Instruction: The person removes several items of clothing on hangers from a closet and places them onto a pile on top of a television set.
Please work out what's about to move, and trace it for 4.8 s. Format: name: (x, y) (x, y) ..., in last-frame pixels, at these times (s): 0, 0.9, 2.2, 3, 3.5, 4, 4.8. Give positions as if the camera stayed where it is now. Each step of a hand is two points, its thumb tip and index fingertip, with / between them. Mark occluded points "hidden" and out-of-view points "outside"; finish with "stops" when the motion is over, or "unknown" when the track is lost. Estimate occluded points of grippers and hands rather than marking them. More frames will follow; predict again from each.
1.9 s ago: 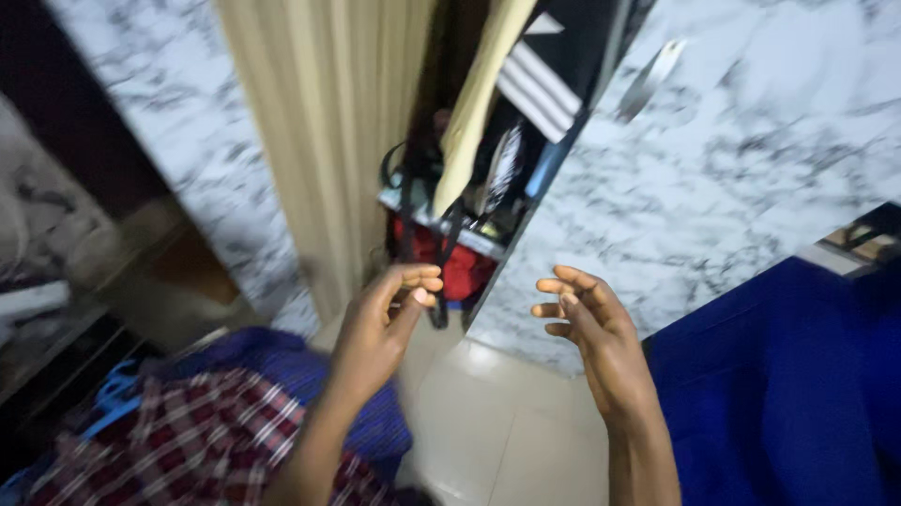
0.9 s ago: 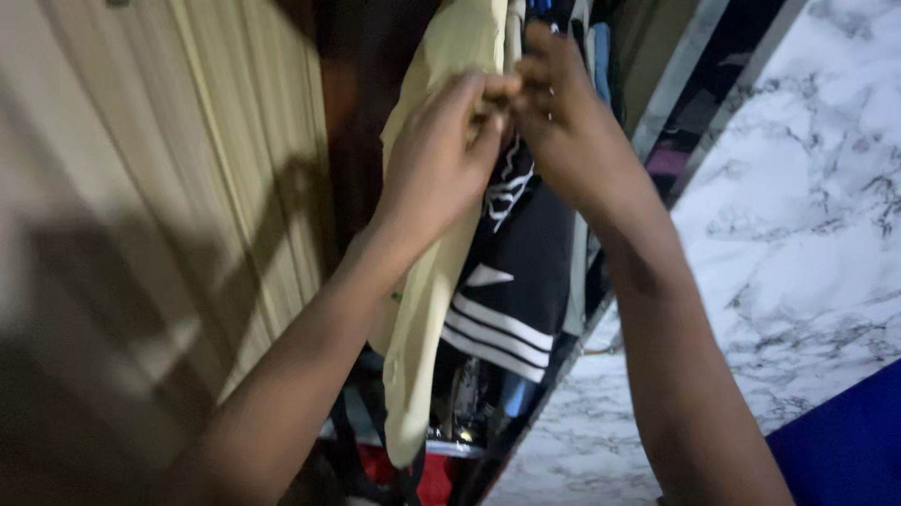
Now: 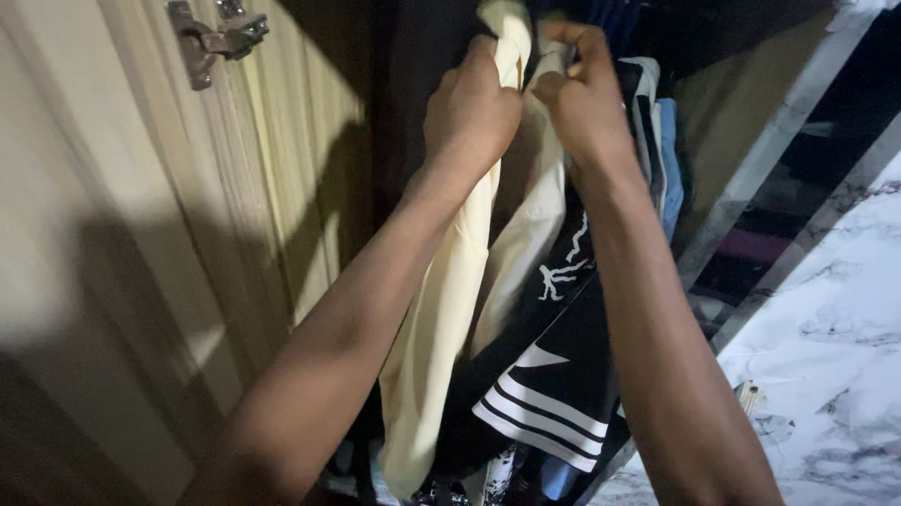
pale yellow shirt on blue hanger: (443, 288) outside outside stops
beige button shirt on blue hanger: (527, 225) outside outside outside outside stops
left hand: (502, 92)/(493, 56) outside unknown
right hand: (538, 93)/(550, 37) outside unknown

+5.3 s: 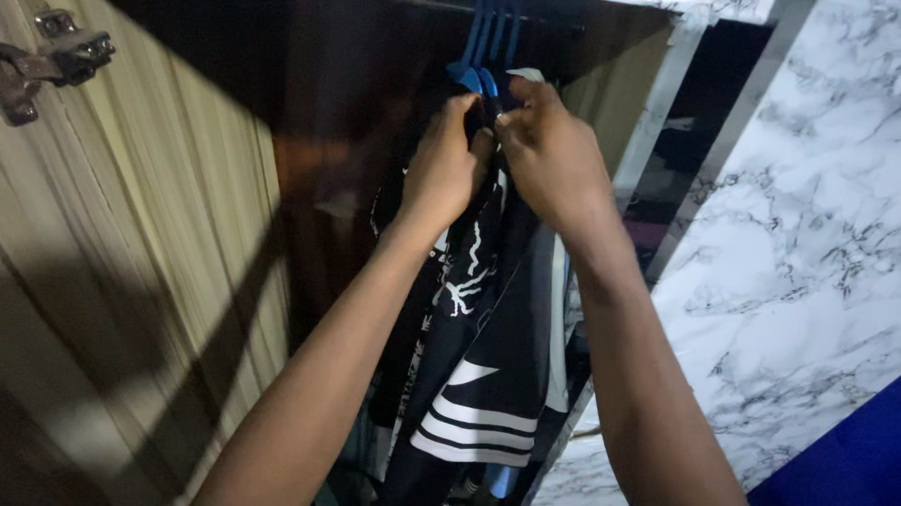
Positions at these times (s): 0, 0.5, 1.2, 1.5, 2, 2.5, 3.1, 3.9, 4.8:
black lettered shirt with patterned sleeves: (420, 302) (429, 300) (454, 407) outside outside outside hidden hidden hidden
black lightning graphic shirt on hanger: (467, 288) (474, 265) (558, 424) outside outside outside hidden outside hidden
left hand: (486, 131)/(469, 90) (479, 93)/(468, 59) (514, 229)/(508, 184) outside/(548, 407) outside unknown
right hand: (505, 124)/(518, 80) (489, 72)/(504, 40) (546, 188)/(543, 129) (663, 438)/(674, 383) outside outside unknown

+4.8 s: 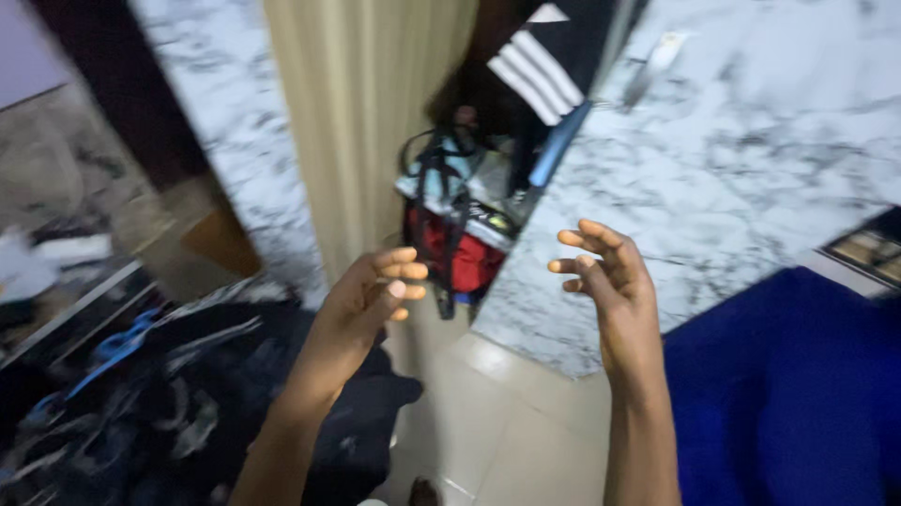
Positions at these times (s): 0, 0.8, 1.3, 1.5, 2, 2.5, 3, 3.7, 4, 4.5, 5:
black shirt with gold print on hanger: hidden outside outside outside outside outside (480, 99) (283, 304) (190, 396) (230, 435) (230, 435)
black jersey with white stripes and collar: (556, 49) (556, 49) (531, 34) (538, 40) (513, 50) (503, 75) (560, 169) (490, 192) (444, 258) (336, 414) (196, 401)
left hand: (401, 286)/(411, 255) (490, 26)/(510, 5) outside outside outside outside (470, 130)/(462, 75) (235, 338)/(163, 275) (40, 499)/outside outside outside
right hand: (582, 258)/(583, 224) (622, 49)/(627, 16) outside outside outside outside (610, 76)/(626, 30) (549, 150)/(551, 113) unknown

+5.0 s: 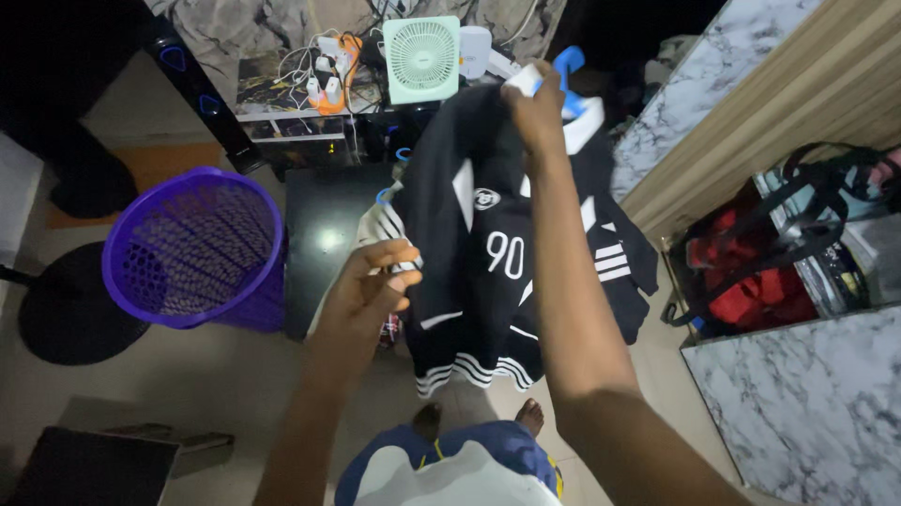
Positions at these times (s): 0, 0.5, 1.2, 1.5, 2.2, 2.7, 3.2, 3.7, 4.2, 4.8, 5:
white polo shirt on green hanger: outside outside outside outside outside outside outside outside outside (761, 231) (607, 253)
light blue printed shirt on green hanger: outside outside outside outside outside outside outside outside outside outside (863, 275)
left hand: (400, 279)/(401, 246) (618, 289)/(632, 266) outside outside outside outside outside outside outside (665, 217)/(636, 180) (508, 238)/(487, 217)
right hand: (511, 88)/(548, 62) (720, 275)/(730, 236) outside outside outside outside outside outside outside outside outside

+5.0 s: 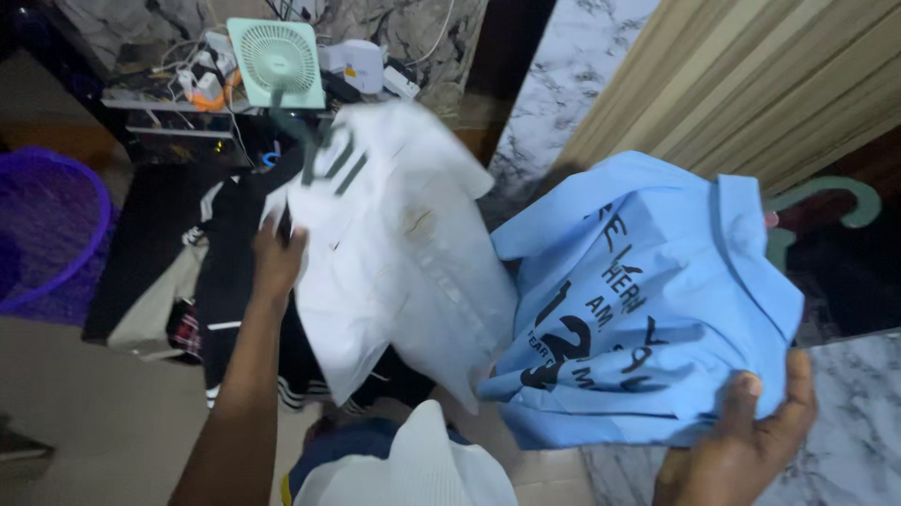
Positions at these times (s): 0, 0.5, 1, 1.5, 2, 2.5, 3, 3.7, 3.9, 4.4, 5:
white polo shirt on green hanger: (394, 253) (221, 237) stops
light blue printed shirt on green hanger: (641, 309) (467, 288) (366, 253) (319, 260) stops
empty dark green hanger: hidden hidden hidden hidden hidden hidden hidden outside outside outside (885, 261)
bunch of black belts: (658, 247) (658, 247) (658, 247) (658, 247) (658, 247) (658, 247) (658, 247) (658, 247) (658, 247) (658, 247) (713, 265)
left hand: (306, 226)/(291, 203) (328, 321)/(356, 286) (123, 241)/(164, 214) (191, 267)/(213, 250) (379, 262)/(401, 247) (652, 359)/(681, 349) (886, 330)/outside outside outside (831, 218)/(851, 214) (692, 267)/(705, 252)
right hand: (746, 377)/(795, 354) (397, 327)/(429, 296) (171, 265)/(241, 233) (267, 231)/(286, 208) (527, 313)/(555, 279) (816, 472)/(837, 433) outside outside outside outside outside

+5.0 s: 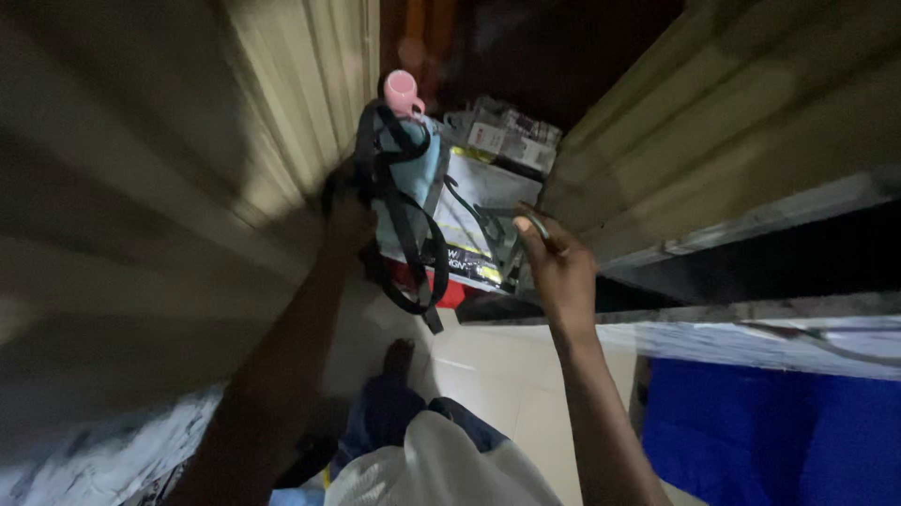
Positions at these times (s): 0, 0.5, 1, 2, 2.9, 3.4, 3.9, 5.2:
empty dark green hanger: (493, 232) (472, 243) (483, 258) (394, 418) outside hidden hidden outside
bunch of black belts: (383, 197) (374, 197) (369, 182) (201, 363) hidden hidden hidden outside
left hand: (372, 213)/(366, 189) (391, 208)/(378, 191) (386, 210)/(372, 197) (190, 391)/(190, 367) unknown
right hand: (520, 223)/(524, 207) (518, 246)/(516, 248) (527, 274)/(528, 268) (458, 409)/(439, 375) outside unknown

